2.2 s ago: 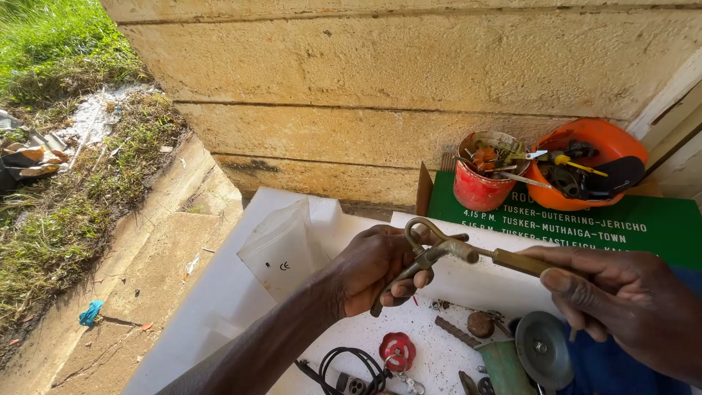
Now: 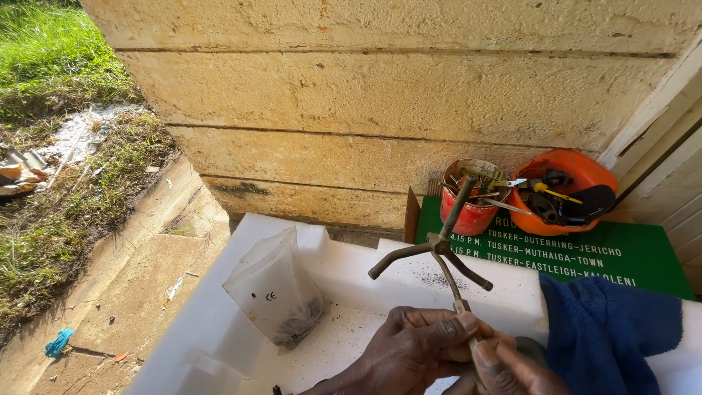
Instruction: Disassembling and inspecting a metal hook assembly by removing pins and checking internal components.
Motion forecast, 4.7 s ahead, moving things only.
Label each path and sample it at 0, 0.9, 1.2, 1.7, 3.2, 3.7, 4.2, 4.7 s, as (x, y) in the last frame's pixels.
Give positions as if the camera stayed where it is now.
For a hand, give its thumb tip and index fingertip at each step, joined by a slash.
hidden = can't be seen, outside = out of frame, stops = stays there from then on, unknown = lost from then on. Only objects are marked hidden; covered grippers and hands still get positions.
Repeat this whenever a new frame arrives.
three-armed metal hook assembly with handle and chain: (441, 248) (464, 249) (471, 248) (475, 244) (469, 238) (466, 233) (463, 238) (471, 241)
left hand: (474, 317)/(497, 335) (470, 314)/(478, 347) (463, 313)/(470, 339) (457, 298)/(467, 326) (443, 283)/(461, 311) (436, 274)/(452, 305) (441, 294)/(459, 314) (439, 293)/(457, 311)
right hand: (487, 341)/(458, 318) (492, 301)/(483, 271) (535, 271)/(525, 254) (524, 284)/(519, 268) (485, 301)/(491, 299) (522, 277)/(524, 267) (493, 299)/(499, 295) (546, 266)/(550, 256)

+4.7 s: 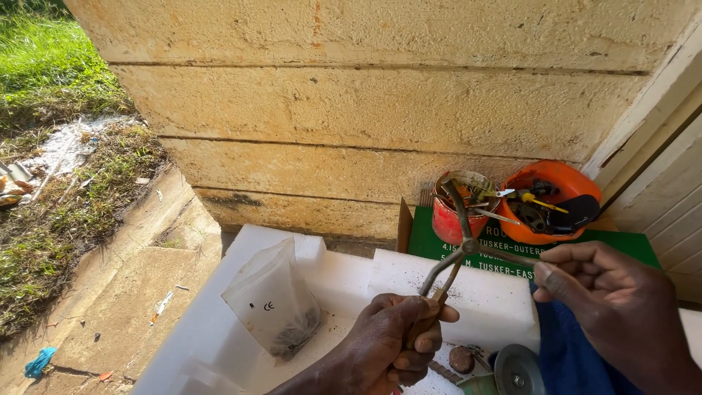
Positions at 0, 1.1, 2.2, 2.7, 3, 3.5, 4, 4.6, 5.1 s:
three-armed metal hook assembly with handle and chain: (466, 249) (459, 250) (457, 248) (458, 246) (457, 245) (458, 248) (458, 242) (456, 242) (443, 234)
left hand: (436, 301)/(455, 318) (432, 289)/(446, 319) (432, 289)/(449, 320) (434, 289)/(451, 318) (431, 285)/(447, 316) (433, 287)/(449, 317) (431, 283)/(447, 313) (431, 281)/(446, 313) (426, 275)/(440, 304)
right hand: (538, 272)/(541, 263) (521, 291)/(523, 284) (467, 314)/(476, 314) (464, 308)/(464, 298) (516, 289)/(511, 274) (504, 306)/(503, 296) (486, 304)/(489, 297) (504, 302)/(502, 288) (490, 323)/(486, 320)

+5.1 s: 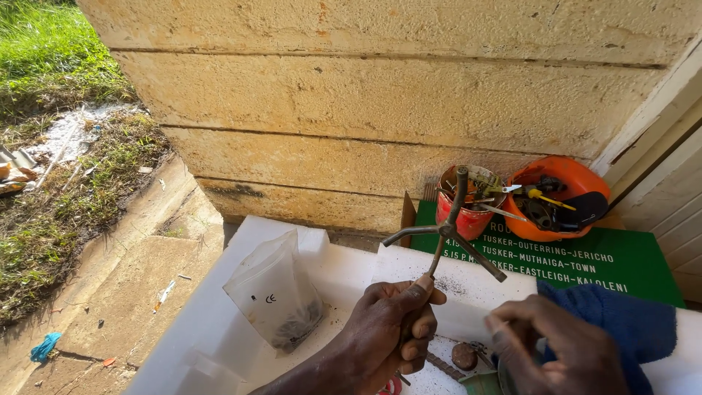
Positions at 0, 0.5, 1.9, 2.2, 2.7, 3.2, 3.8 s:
three-armed metal hook assembly with handle and chain: (446, 232) (428, 214) (464, 254) (462, 251) (471, 253) (471, 250) (460, 247)
left hand: (428, 272)/(442, 302) (418, 264)/(430, 287) (458, 308)/(464, 342) (458, 307)/(465, 341) (461, 311)/(465, 340) (461, 307)/(465, 337) (457, 302)/(462, 332)

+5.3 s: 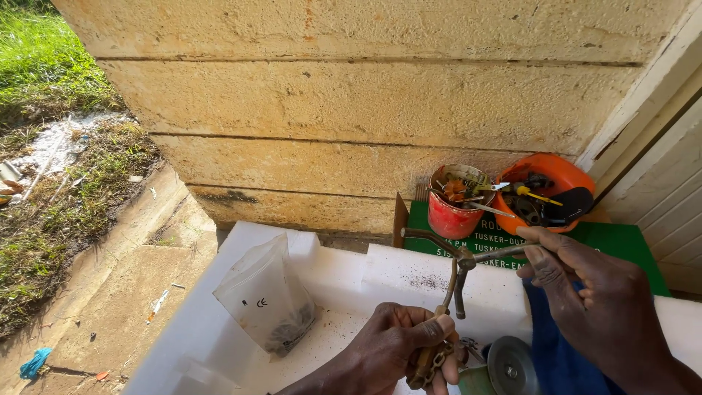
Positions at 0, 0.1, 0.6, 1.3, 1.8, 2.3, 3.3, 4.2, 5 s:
three-armed metal hook assembly with handle and chain: (464, 261) (467, 261) (471, 282) (486, 285) (463, 247) (481, 275) (488, 282) (473, 317) (488, 358)
left hand: (453, 316)/(457, 349) (455, 318)/(456, 350) (465, 334)/(461, 366) (465, 339)/(457, 366) (445, 308)/(444, 334) (460, 332)/(459, 361) (460, 335)/(459, 361) (466, 360)/(444, 386) (450, 375)/(442, 363)
right hand: (535, 256)/(522, 226) (536, 252)/(524, 220) (474, 249)/(456, 216) (489, 249)/(480, 215) (536, 239)/(532, 224) (520, 240)/(509, 228) (492, 266)/(479, 259) (452, 314)/(461, 311) (484, 280)/(470, 259)

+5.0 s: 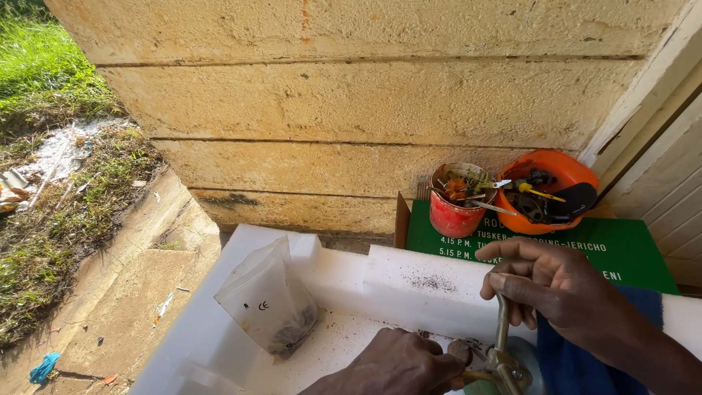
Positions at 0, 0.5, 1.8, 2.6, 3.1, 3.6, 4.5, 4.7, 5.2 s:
three-armed metal hook assembly with handle and chain: (499, 360) (491, 335) (503, 337) (451, 288) (444, 275) (448, 294) (453, 288) (444, 280) (441, 282)
left hand: (460, 378)/(452, 366) (453, 365)/(464, 359) (470, 357)/(459, 337) (441, 326)/(437, 322) (425, 299)/(439, 310) (440, 316)/(454, 345) (438, 317)/(452, 342) (431, 306)/(445, 327) (431, 307)/(444, 329)
right hand: (492, 281)/(478, 259) (503, 272)/(488, 278) (515, 258)/(500, 248) (488, 296)/(479, 268) (496, 266)/(480, 272) (479, 274)/(481, 251) (496, 262)/(491, 254) (495, 266)/(490, 248) (489, 274)/(486, 241)

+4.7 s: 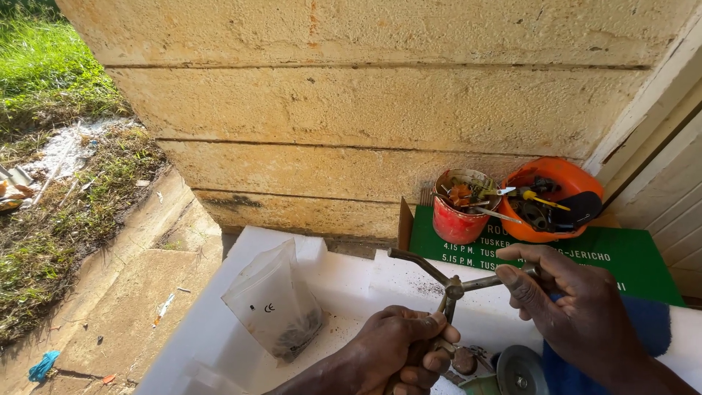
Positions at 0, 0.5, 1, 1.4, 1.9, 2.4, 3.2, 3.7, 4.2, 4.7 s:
three-armed metal hook assembly with handle and chain: (453, 290) (450, 291) (446, 278) (453, 289) (443, 279) (462, 304) (437, 273) (452, 292) (450, 288) (446, 284)
left hand: (439, 315)/(454, 337) (439, 317)/(453, 339) (433, 305)/(448, 325) (440, 312)/(454, 339) (433, 304)/(447, 329) (447, 327)/(461, 356) (424, 299)/(438, 323) (438, 315)/(451, 343) (436, 311)/(450, 335) (435, 306)/(450, 332)
right hand: (505, 276)/(500, 258) (500, 285)/(497, 251) (508, 277)/(502, 244) (506, 276)/(502, 237) (509, 279)/(501, 246) (507, 283)/(501, 248) (509, 280)/(498, 250) (508, 279)/(499, 249) (511, 277)/(498, 242) (513, 278)/(506, 233)

